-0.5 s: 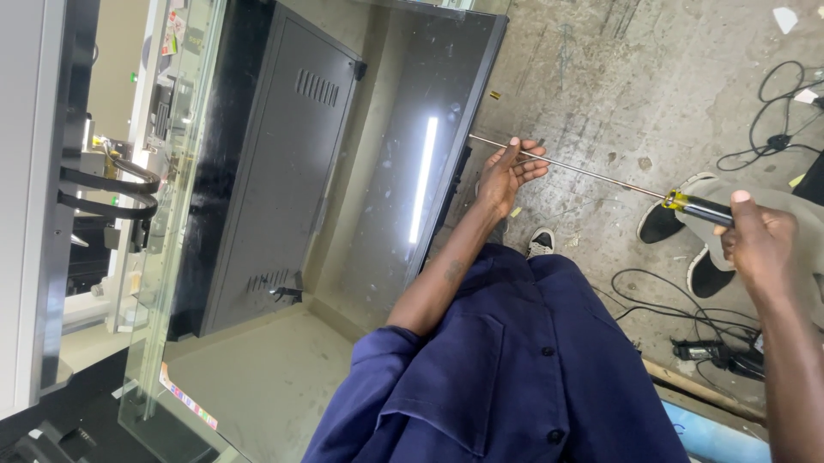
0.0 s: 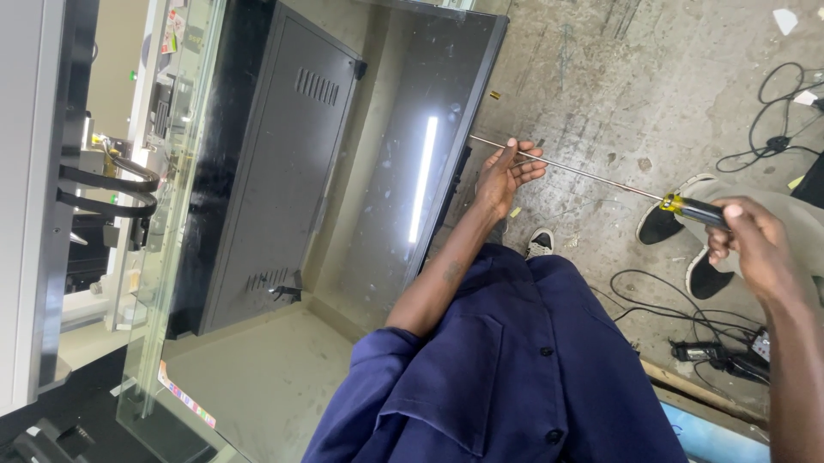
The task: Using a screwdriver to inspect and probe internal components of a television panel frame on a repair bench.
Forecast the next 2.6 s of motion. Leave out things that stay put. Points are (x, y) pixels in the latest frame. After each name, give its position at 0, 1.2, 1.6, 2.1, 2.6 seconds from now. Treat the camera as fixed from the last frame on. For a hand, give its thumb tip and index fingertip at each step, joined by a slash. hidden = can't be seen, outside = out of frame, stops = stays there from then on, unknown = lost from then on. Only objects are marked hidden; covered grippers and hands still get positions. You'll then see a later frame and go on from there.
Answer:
right hand: (724, 210)/(720, 217) (728, 206)/(730, 208) (725, 206)/(726, 214) (722, 204)/(722, 202) (727, 193)/(723, 209)

